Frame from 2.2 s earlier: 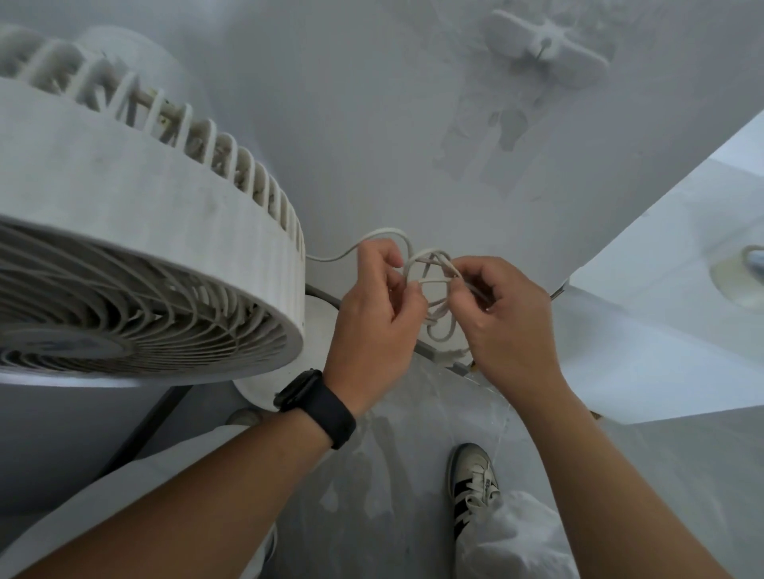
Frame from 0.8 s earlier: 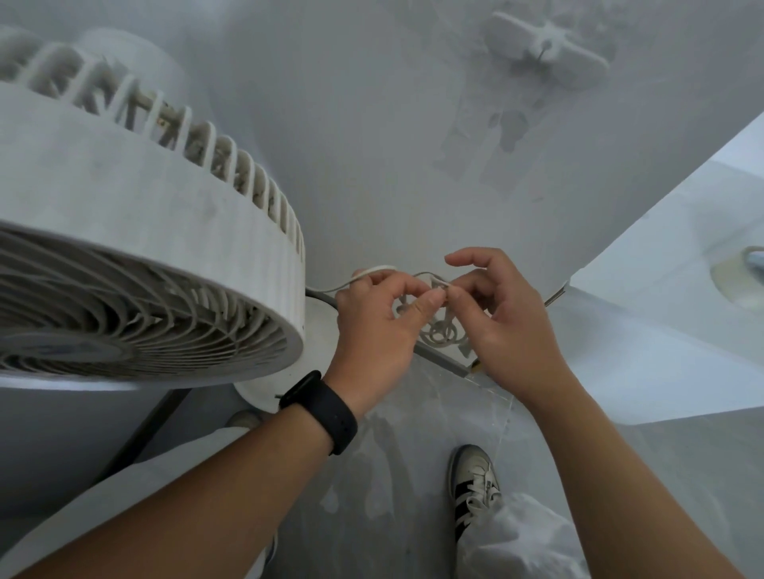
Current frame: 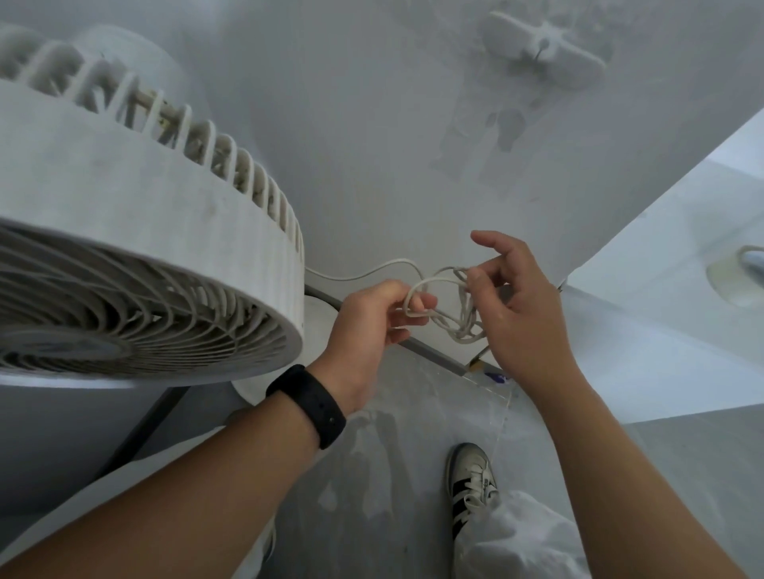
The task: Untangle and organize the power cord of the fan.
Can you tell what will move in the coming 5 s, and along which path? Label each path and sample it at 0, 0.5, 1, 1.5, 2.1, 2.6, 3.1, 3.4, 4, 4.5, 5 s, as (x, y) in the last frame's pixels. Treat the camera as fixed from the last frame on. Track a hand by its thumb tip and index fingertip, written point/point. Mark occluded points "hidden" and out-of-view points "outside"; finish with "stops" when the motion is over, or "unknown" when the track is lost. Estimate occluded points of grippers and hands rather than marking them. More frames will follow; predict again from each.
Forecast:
white fan power cord: (451, 306) (443, 315) (474, 299) (433, 342) (436, 298) (447, 297) (435, 288) (425, 292) (431, 299) (429, 286) (429, 330)
left hand: (410, 288)/(422, 310) (426, 287)/(429, 306) (378, 266)/(396, 289) (428, 296)/(436, 257) (438, 316)/(428, 303) (440, 306)/(438, 296) (426, 290)/(404, 266) (407, 292)/(423, 289) (424, 295)/(434, 279) (431, 289)/(419, 317) (426, 295)/(430, 319)
right hand: (474, 270)/(474, 235) (458, 282)/(446, 251) (528, 270)/(524, 245) (421, 337)/(415, 340) (478, 268)/(465, 269) (468, 271)/(490, 261) (475, 270)/(490, 274) (460, 272)/(478, 267) (455, 278)/(452, 285) (437, 284)/(432, 306) (436, 287)/(434, 314)

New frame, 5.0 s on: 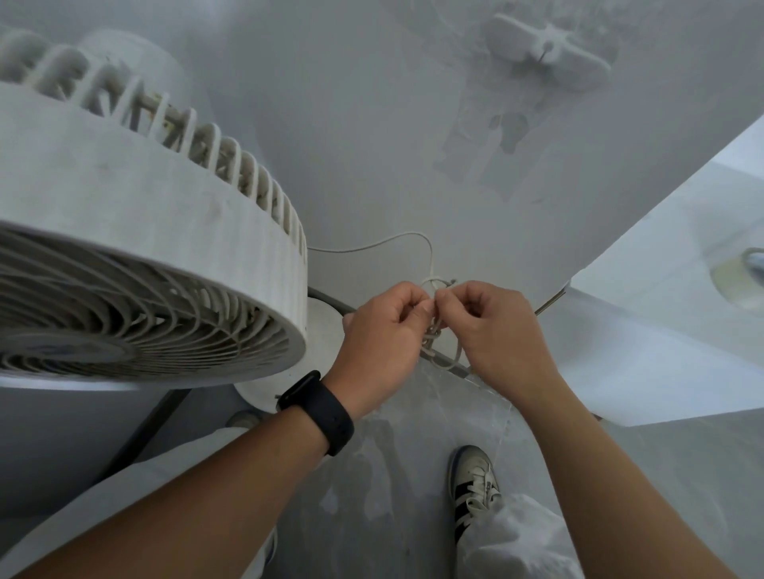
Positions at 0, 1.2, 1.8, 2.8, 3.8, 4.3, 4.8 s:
white fan power cord: (432, 332) (450, 313) (441, 314) (425, 348) (430, 321) (426, 306) (432, 317)
left hand: (429, 298)/(433, 322) (408, 295)/(432, 304) (425, 293)/(422, 322) (406, 303)/(427, 275) (422, 319)/(433, 298) (444, 312)/(434, 300) (420, 283)/(440, 287)
right hand: (439, 289)/(437, 317) (464, 280)/(458, 289) (455, 281)/(455, 296) (442, 323)/(429, 317) (501, 294)/(498, 300) (505, 262)/(523, 258) (514, 251)/(500, 257)

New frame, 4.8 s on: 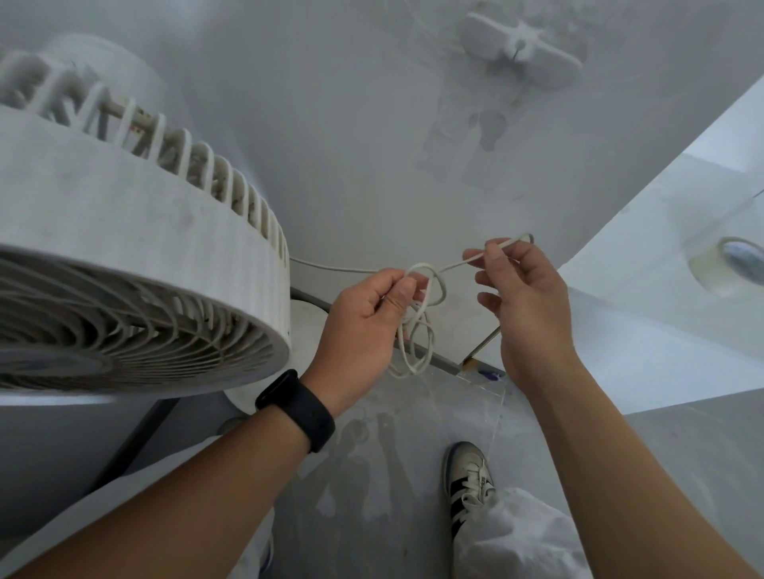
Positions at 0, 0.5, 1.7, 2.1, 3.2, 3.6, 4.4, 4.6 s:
white fan power cord: (418, 316) (424, 321) (419, 332) (424, 328) (436, 331) (404, 352) (436, 308) (431, 302)
left hand: (404, 283)/(425, 286) (418, 293)/(420, 287) (411, 288)/(412, 313) (395, 287)/(411, 297) (411, 288)/(416, 320) (401, 274)/(417, 297) (434, 341)/(430, 302) (431, 324)/(420, 313)
right hand: (496, 247)/(483, 254) (449, 270)/(439, 282) (441, 268)/(429, 297) (458, 260)/(448, 284) (454, 270)/(440, 285) (465, 307)/(443, 282) (503, 239)/(488, 238) (493, 242)/(480, 237)

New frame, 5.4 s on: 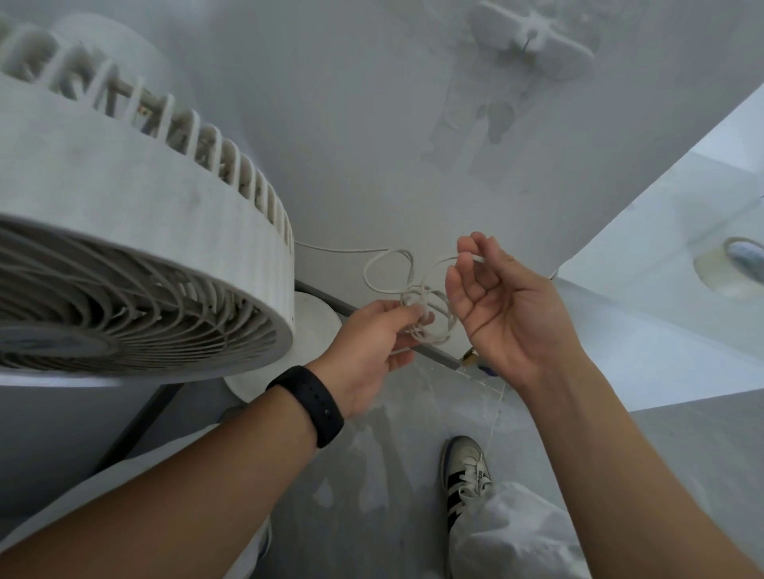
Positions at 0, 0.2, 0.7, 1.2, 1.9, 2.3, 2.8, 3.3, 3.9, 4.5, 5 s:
white fan power cord: (424, 304) (421, 299) (415, 277) (416, 275) (423, 275) (425, 268) (428, 271) (431, 273) (437, 292) (434, 278) (443, 273)
left hand: (418, 307)/(425, 309) (409, 292)/(413, 293) (413, 294)/(406, 252) (417, 289)/(398, 237) (401, 272)/(409, 253) (400, 271)/(401, 256) (382, 276)/(393, 265) (425, 290)/(423, 302) (414, 291)/(410, 282) (391, 260)/(406, 288) (414, 273)/(409, 296)
right hand: (479, 245)/(471, 241) (480, 265)/(460, 294) (433, 296)/(427, 298) (434, 285)/(432, 294) (414, 294)/(417, 273) (434, 281)/(428, 280) (457, 271)/(448, 272) (451, 274)/(443, 272) (468, 280)/(452, 279) (472, 266)/(460, 273) (465, 264)/(453, 264)

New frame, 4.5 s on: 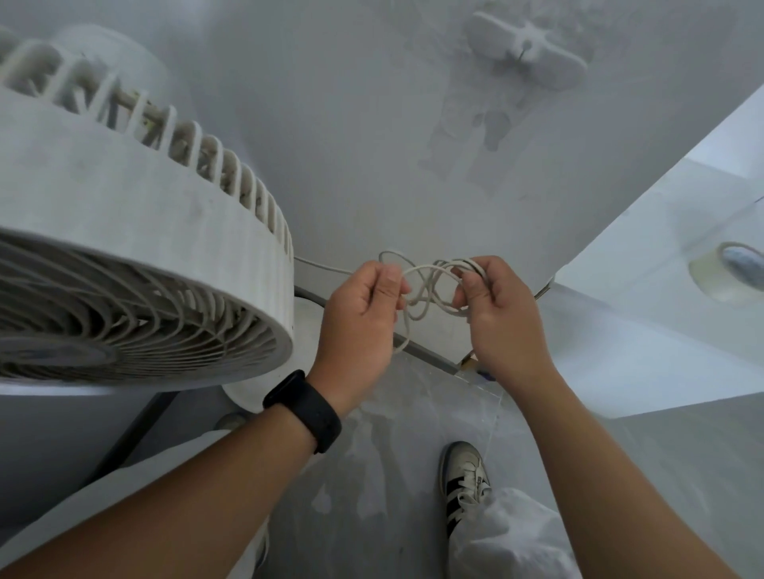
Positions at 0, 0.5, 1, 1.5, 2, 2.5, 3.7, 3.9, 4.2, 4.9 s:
white fan power cord: (432, 284) (441, 279) (414, 259) (399, 333) (422, 348) (427, 336) (457, 337) (464, 350) (445, 342) (421, 343)
left hand: (389, 266)/(404, 294) (412, 280)/(407, 302) (405, 270)/(413, 287) (393, 267)/(420, 262) (416, 314)/(407, 337) (395, 286)/(415, 267) (455, 333)/(440, 288) (453, 366)/(453, 330) (419, 308)/(417, 338) (406, 284)/(412, 313)
right hand: (469, 272)/(458, 279) (463, 270)/(451, 270) (394, 339)/(383, 324) (413, 295)/(405, 306) (510, 254)/(490, 252) (438, 280)/(420, 284) (453, 267)/(456, 261) (468, 269)/(458, 247) (468, 267)/(449, 274) (429, 312)/(402, 280)

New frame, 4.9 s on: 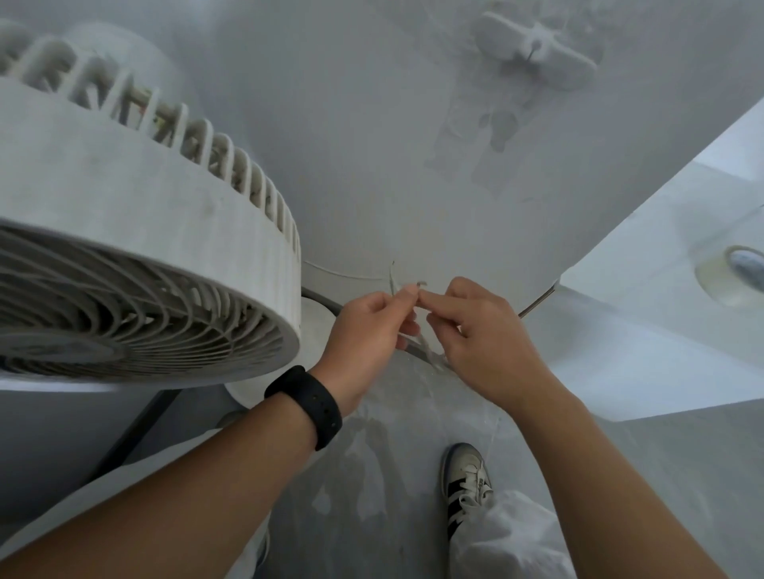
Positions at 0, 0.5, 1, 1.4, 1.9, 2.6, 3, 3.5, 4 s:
white fan power cord: (425, 344) (433, 364) (423, 345) (412, 344) (403, 319) (413, 300) (410, 332) (391, 337) (407, 343)
left hand: (410, 285)/(417, 314) (435, 295)/(430, 317) (393, 286)/(399, 289) (397, 289)/(379, 297) (405, 287)/(411, 289) (423, 295)/(404, 298) (393, 274)/(399, 280) (379, 258)/(392, 281) (363, 251)/(389, 270)
right hand: (433, 313)/(407, 281) (448, 295)/(428, 253) (473, 301)/(446, 305) (455, 340)/(419, 330) (420, 316)/(427, 344) (426, 293)/(428, 329) (449, 333)/(471, 353) (469, 261)/(458, 306) (446, 298)/(454, 298)

